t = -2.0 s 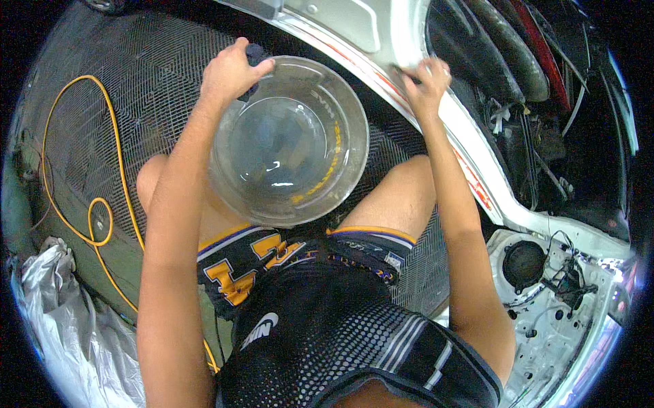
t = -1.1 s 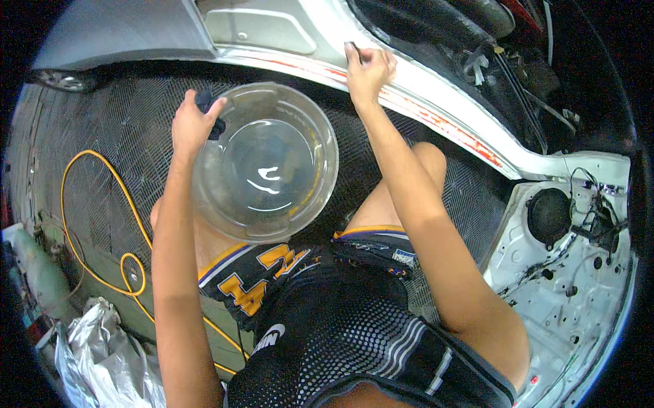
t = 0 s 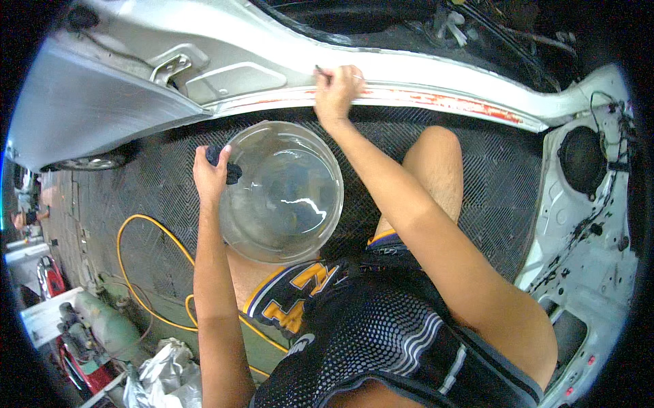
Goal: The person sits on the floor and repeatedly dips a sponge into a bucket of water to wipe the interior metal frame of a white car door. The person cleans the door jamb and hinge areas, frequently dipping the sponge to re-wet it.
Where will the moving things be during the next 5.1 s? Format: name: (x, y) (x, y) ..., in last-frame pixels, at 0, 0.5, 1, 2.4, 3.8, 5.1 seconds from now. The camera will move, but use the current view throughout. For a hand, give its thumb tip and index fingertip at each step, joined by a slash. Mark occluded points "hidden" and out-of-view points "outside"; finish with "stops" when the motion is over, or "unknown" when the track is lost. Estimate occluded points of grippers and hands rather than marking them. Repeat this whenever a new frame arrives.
dark blue cloth: (224, 165) (294, 217) (300, 44) (225, 144) (224, 151) (225, 155)
small black sanding sponge: (323, 74) (338, 96) hidden (316, 81) (328, 78) (241, 51)
left hand: (227, 147)/(211, 152) (298, 231)/(296, 216) (309, 51)/(292, 43) (231, 147)/(214, 147) (224, 148)/(214, 150) (221, 151)/(213, 153)
right hand: (312, 74)/(323, 72) (332, 95)/(340, 90) (287, 74)/(283, 56) (305, 73)/(310, 81) (325, 80)/(334, 71) (237, 48)/(245, 47)

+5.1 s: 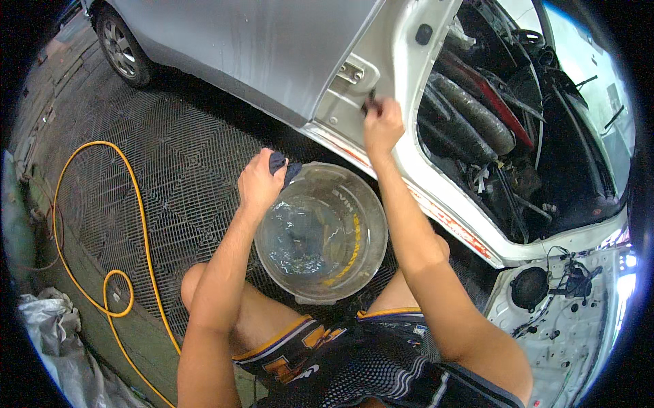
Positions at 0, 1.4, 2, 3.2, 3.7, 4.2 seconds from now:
small black sanding sponge: (371, 104) (396, 75) (389, 33) (386, 97) (378, 78) (363, 106)
right hand: (371, 99)/(377, 104) (393, 77)/(399, 74) (384, 33)/(393, 29) (383, 102)/(390, 98) (371, 76)/(377, 72) (362, 108)/(365, 103)

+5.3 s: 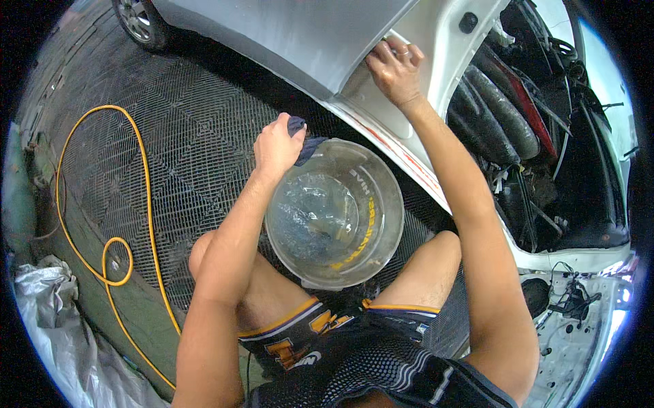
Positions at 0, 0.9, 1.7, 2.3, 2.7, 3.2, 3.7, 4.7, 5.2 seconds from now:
dark blue cloth: (301, 137) (298, 133) (294, 131) (286, 130) (286, 129) (278, 135) (274, 138) (315, 248) (319, 254)
small black sanding sponge: hidden (382, 58) (334, 179) (355, 52) (347, 61) (351, 131) (335, 81) (325, 95) (336, 91)
left hand: (305, 127)/(289, 124) (301, 123)/(284, 118) (297, 121)/(279, 117) (292, 120)/(273, 115) (292, 117)/(277, 112) (297, 141)/(270, 122) (292, 143)/(269, 124) (341, 247)/(331, 238) (336, 258)/(324, 250)
right hand: (373, 64)/(367, 59) (384, 68)/(388, 61) (338, 185)/(337, 175) (360, 49)/(363, 52) (341, 57)/(348, 58) (349, 130)/(349, 125) (336, 79)/(335, 69) (319, 111)/(326, 89) (336, 97)/(336, 87)

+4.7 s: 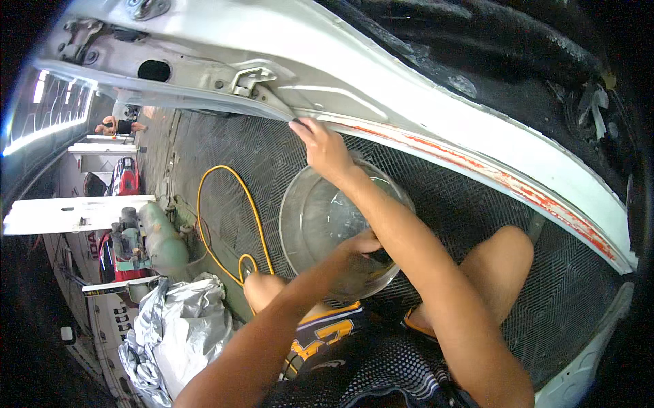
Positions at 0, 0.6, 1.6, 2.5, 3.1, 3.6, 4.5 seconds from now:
dark blue cloth: (378, 252) (362, 263) hidden hidden hidden hidden hidden
small black sanding sponge: (296, 122) (297, 116) (277, 99) (254, 92) (251, 93) (255, 95) (267, 88)
left hand: (402, 250)/(404, 237) (375, 267)/(376, 257) (291, 159)/(288, 161) (291, 170)/(287, 174) (288, 168)/(286, 173) (291, 168)/(288, 174) (295, 162)/(297, 169)
right hand: (304, 138)/(291, 119) (301, 122)/(295, 113) (274, 100)/(271, 92) (244, 91)/(250, 94) (247, 99)/(250, 99) (257, 94)/(261, 104) (267, 92)/(269, 91)

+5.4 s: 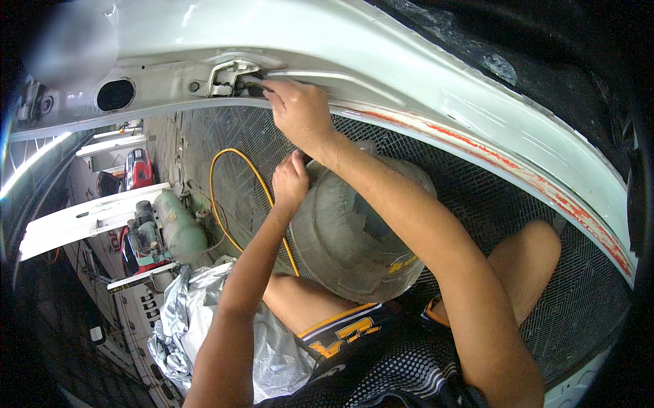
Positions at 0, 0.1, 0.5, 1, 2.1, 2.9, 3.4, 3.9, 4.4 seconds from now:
dark blue cloth: hidden hidden hidden hidden hidden hidden hidden (380, 221) (356, 238)
small black sanding sponge: (259, 87) (263, 84) (250, 82) (245, 88) (246, 82) (244, 81) (260, 85) (271, 83) (279, 84)
left hand: (297, 153)/(301, 158) (297, 153)/(301, 158) (298, 157)/(300, 159) (303, 159)/(300, 163) (300, 157)/(301, 161) (296, 153)/(301, 157) (299, 151)/(298, 155) (386, 215)/(385, 207) (352, 242)/(367, 234)
right hand: (268, 92)/(265, 81) (266, 86)/(267, 81) (253, 79)/(251, 80) (251, 82)/(249, 85) (244, 82)/(249, 78) (250, 79)/(250, 79) (275, 90)/(273, 84) (288, 89)/(288, 83) (289, 88)/(288, 81)

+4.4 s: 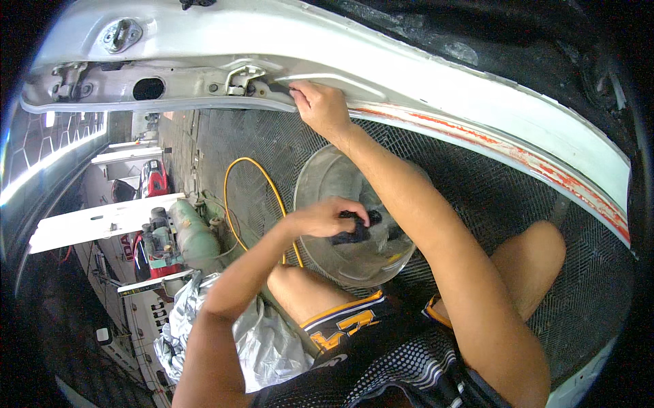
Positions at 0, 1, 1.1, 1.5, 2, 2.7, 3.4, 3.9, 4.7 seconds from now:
dark blue cloth: (355, 227) (375, 239) (397, 241) (325, 175) (297, 142) (318, 147) (327, 143) (324, 139) (325, 138)
small black sanding sponge: (283, 90) (289, 97) (296, 98) (315, 100) (340, 105) (374, 113) (400, 184) (383, 141) (373, 52)
left hand: (351, 230)/(366, 224) (387, 237)/(388, 224) (406, 240)/(405, 227) (337, 180)/(335, 163) (302, 141)/(292, 131) (322, 148)/(307, 140) (327, 143)/(315, 142) stops
right hand: (292, 93)/(291, 87) (296, 100)/(296, 93) (293, 101)/(293, 93) (304, 106)/(306, 97) (346, 107)/(334, 102) (373, 117)/(368, 109) (402, 194)/(401, 181) (359, 133)/(370, 131) (368, 58)/(370, 44)

